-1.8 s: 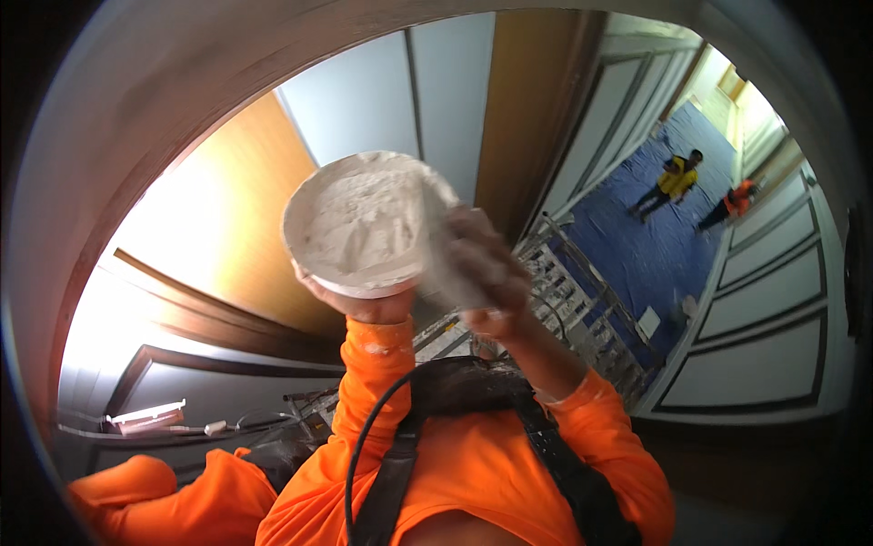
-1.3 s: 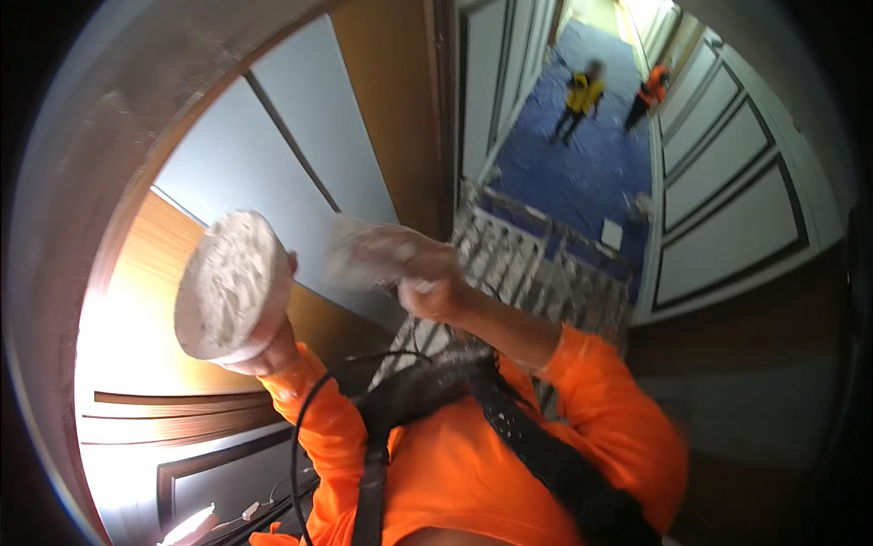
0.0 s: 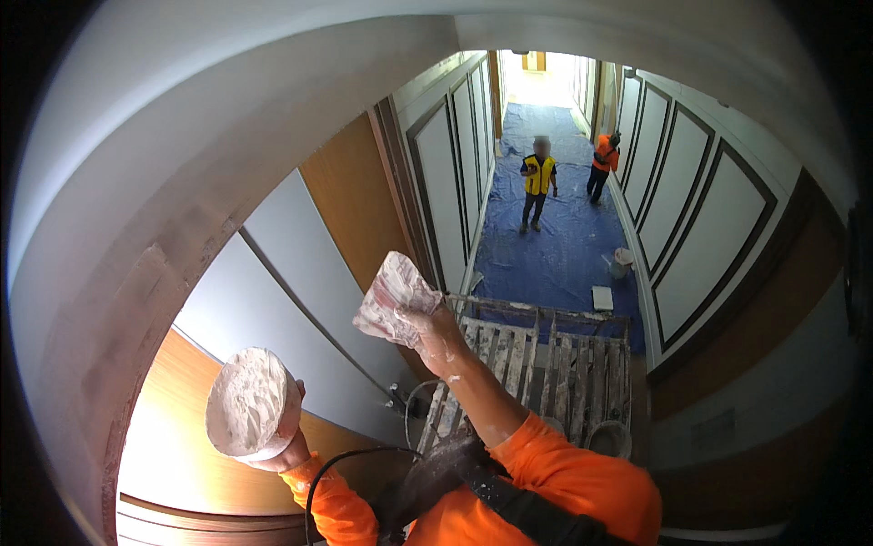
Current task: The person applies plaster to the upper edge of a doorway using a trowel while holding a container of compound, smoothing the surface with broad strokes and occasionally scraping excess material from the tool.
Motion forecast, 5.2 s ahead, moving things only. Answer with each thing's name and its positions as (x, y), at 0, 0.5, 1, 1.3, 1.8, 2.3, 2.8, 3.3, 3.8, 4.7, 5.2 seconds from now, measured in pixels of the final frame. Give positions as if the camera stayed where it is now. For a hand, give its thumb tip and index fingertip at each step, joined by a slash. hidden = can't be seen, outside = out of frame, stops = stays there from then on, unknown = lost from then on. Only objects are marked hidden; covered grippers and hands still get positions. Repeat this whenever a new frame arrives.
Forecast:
round white container of plaster: (254, 405) (254, 407) (256, 405) (256, 405) (256, 391) (250, 351) (240, 351) (238, 354) (235, 357) (232, 386) (231, 406)
plaster-covered flat scraper trowel: (397, 299) (385, 301) (387, 303) (385, 303) (378, 277) (281, 214) (289, 165) (252, 184) (242, 180) (67, 420) (305, 139)
left hand: (228, 422)/(231, 388) (231, 418)/(233, 387) (246, 398)/(235, 382) (266, 393)/(239, 384) (219, 430)/(235, 368) (208, 384)/(220, 328) (200, 381)/(211, 329) unknown
right hand: (396, 309)/(390, 284) (387, 310)/(383, 284) (389, 311)/(382, 284) (390, 313)/(380, 285) (376, 286)/(374, 260) (283, 224)/(284, 194) (294, 184)/(294, 151) (260, 207)/(247, 165) (255, 202)/(231, 152) unknown

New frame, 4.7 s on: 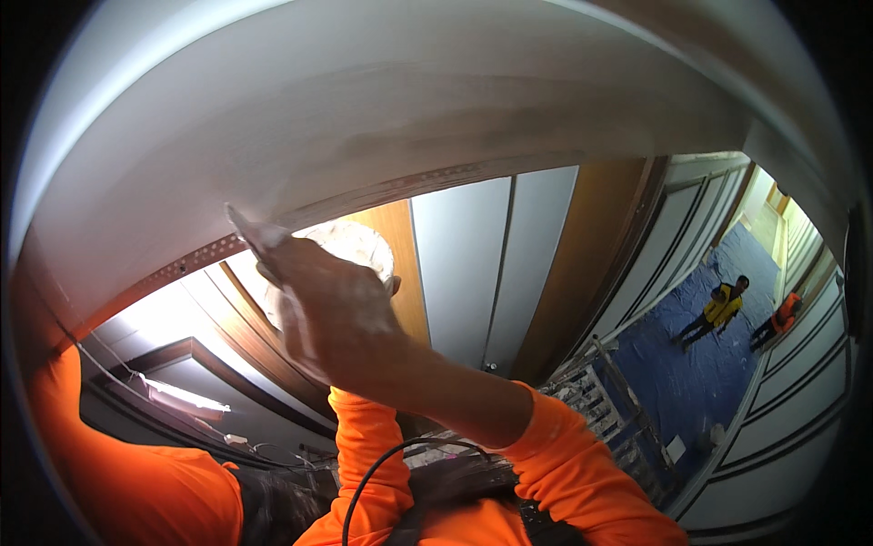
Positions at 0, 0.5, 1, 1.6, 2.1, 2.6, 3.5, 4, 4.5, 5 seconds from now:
round white container of plaster: (345, 270) (335, 279) (309, 270) (301, 298) (328, 294) (325, 292) (286, 310) (297, 304) (320, 289) (274, 320)
plaster-covered flat scraper trowel: (259, 238) (462, 196) (213, 278) (551, 224) (579, 203) (553, 214) (318, 262) (492, 240) (469, 229) (279, 277)
right hand: (284, 286)/(257, 203) (461, 221)/(472, 175) (252, 314)/(215, 256) (545, 240)/(558, 218) (574, 216)/(584, 199) (542, 221)/(555, 212) (339, 266)/(330, 255) (489, 253)/(493, 239) (470, 230)/(476, 221) (314, 274)/(295, 267)

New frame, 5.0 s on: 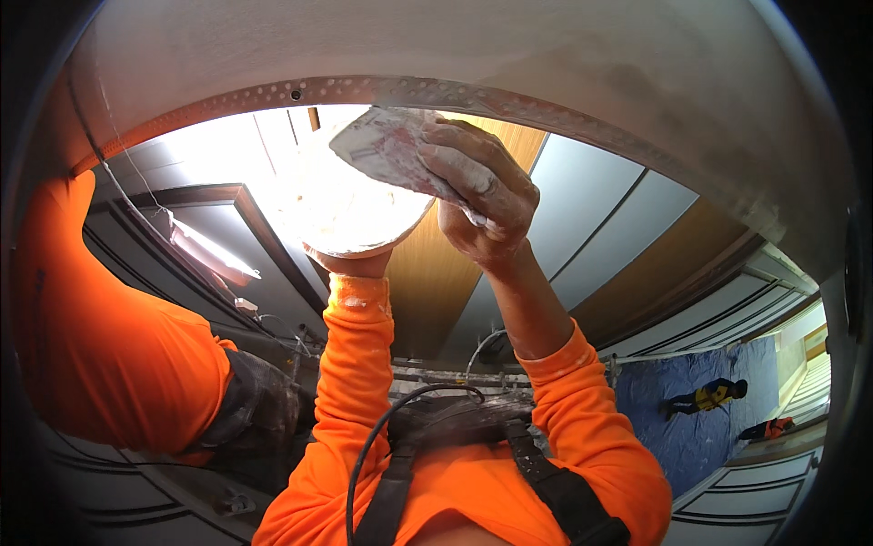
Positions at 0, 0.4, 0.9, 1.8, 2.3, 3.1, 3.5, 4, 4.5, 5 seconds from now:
round white container of plaster: (349, 198) (384, 210) (456, 232) (544, 267) (540, 260) (590, 255) (566, 271) (554, 266) (482, 239) (496, 239)
plaster-covered flat scraper trowel: (402, 154) (467, 252) (566, 288) (620, 345) (550, 391) (598, 325) (549, 382) (732, 277) (622, 256) (750, 269)
left hand: (293, 213)/(330, 161) (312, 245)/(340, 190) (367, 253)/(418, 190) (475, 251)/(528, 227) (477, 242)/(530, 221) (501, 265)/(557, 248) (505, 246)/(554, 230) (499, 242)/(551, 228) (436, 227)/(487, 207) (481, 237)/(504, 213)
right hand: (443, 171)/(435, 152) (482, 299)/(471, 264) (563, 331)/(567, 299) (616, 370)/(637, 349) (543, 424)/(547, 407) (588, 356)/(610, 351) (559, 405)/(574, 399) (726, 282)/(743, 288) (621, 280)/(644, 268) (743, 268)/(759, 264)

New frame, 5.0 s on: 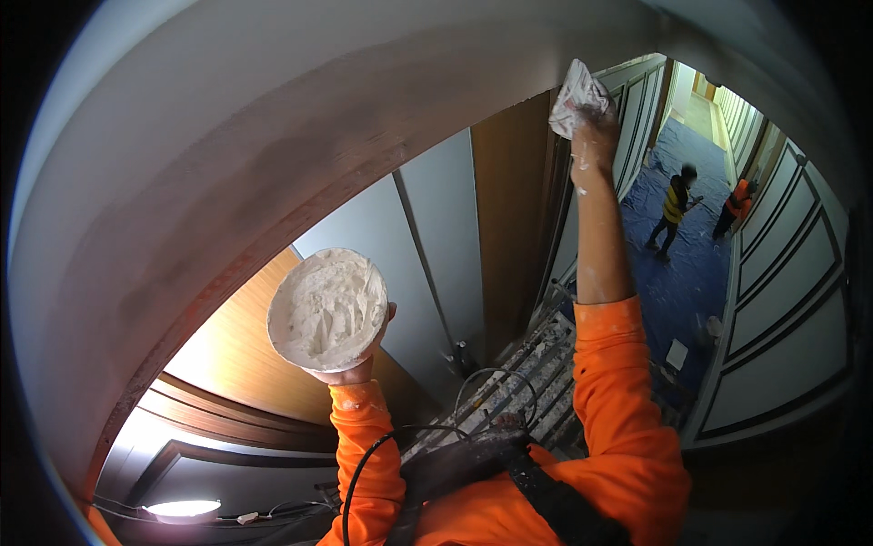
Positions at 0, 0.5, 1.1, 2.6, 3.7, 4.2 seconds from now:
round white container of plaster: (327, 310) (329, 317) (334, 314) (318, 337) stops
plaster-covered flat scraper trowel: (578, 101) (547, 142) (517, 91) (418, 139) (414, 171) (502, 146)
left hand: (307, 324)/(321, 280) (293, 334)/(319, 283) (286, 341)/(324, 280) (284, 355)/(311, 304) (363, 335)/(310, 304) (340, 328)/(300, 305)
right hand: (570, 107)/(583, 88) (548, 153)/(565, 132) (517, 117)/(518, 78) (446, 187)/(415, 118) (436, 208)/(419, 155) (503, 176)/(507, 129)

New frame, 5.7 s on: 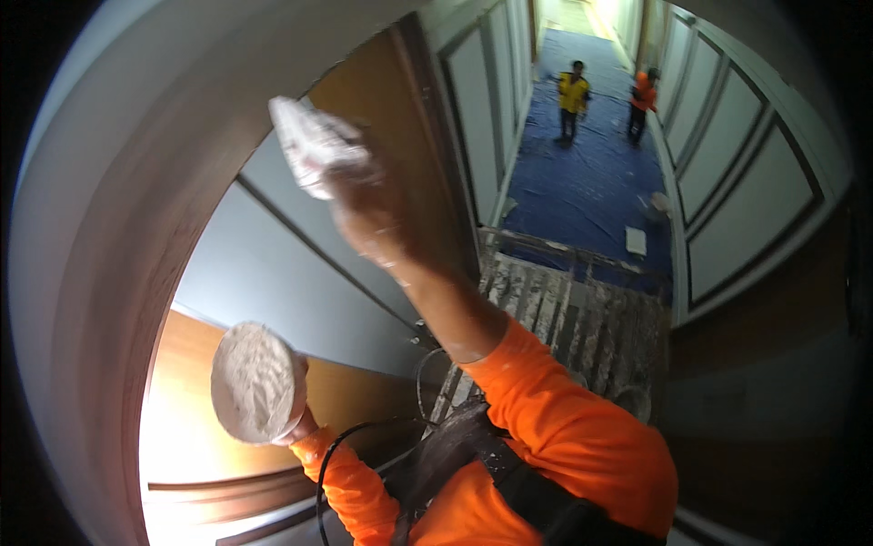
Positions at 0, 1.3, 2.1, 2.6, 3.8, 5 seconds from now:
round white container of plaster: (259, 384) (264, 379) (263, 385) (262, 385) (260, 386) (253, 405)
plaster-covered flat scraper trowel: (316, 145) (259, 133) (346, 75) (376, 37) (360, 34) (370, 32)
left hand: (294, 361)/(245, 350) (306, 359)/(263, 341) (239, 400)/(245, 362) (278, 382)/(256, 355) (296, 363)/(263, 345) (276, 389)/(228, 389)
right hand: (340, 162)/(319, 122) (281, 174)/(247, 122) (344, 110)/(333, 64) (368, 74)/(369, 39) (371, 61)/(358, 30) (368, 92)/(354, 32)

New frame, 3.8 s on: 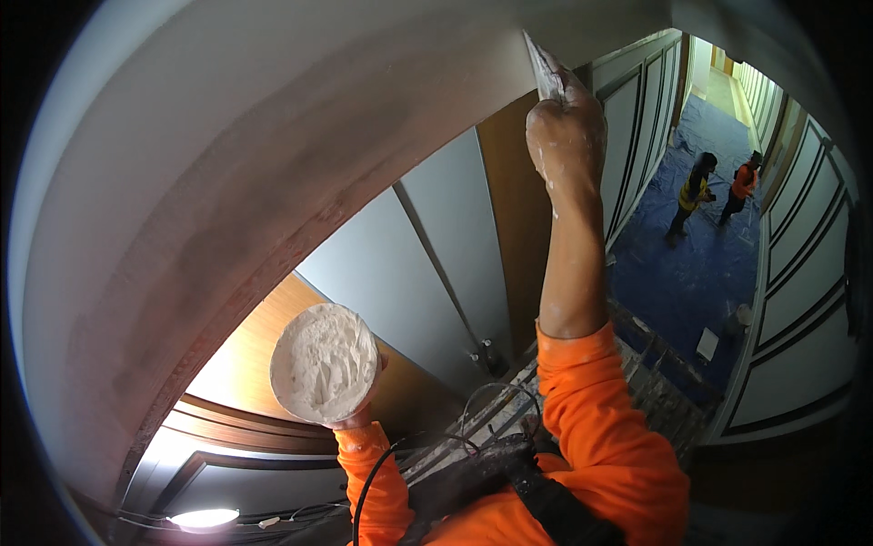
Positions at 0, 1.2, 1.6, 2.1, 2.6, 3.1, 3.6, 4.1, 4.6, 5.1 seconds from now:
round white container of plaster: (325, 363) (311, 379) (313, 372) (315, 368) (313, 370) (312, 371) (310, 366) (271, 386) (306, 320) (300, 367)
plaster-covered flat scraper trowel: (544, 71) (557, 74) (395, 151) (430, 144) (441, 70) (393, 95) (490, 19) (293, 81) (473, 6) (324, 150)
left hand: (370, 357)/(341, 325) (342, 375)/(291, 354) (313, 388)/(291, 347) (290, 410)/(294, 348) (291, 404)/(290, 348) (285, 405)/(294, 346) (285, 398)/(294, 338) (251, 400)/(250, 324) (274, 359)/(282, 289) (249, 431)/(244, 351)
right hand: (551, 106)/(541, 64) (540, 137)/(542, 69) (453, 195)/(409, 120) (442, 187)/(418, 156) (440, 138)/(435, 48) (386, 167)/(355, 105) (493, 57)/(488, 13) (256, 175)/(240, 58) (478, 58)/outside (385, 193)/(334, 135)

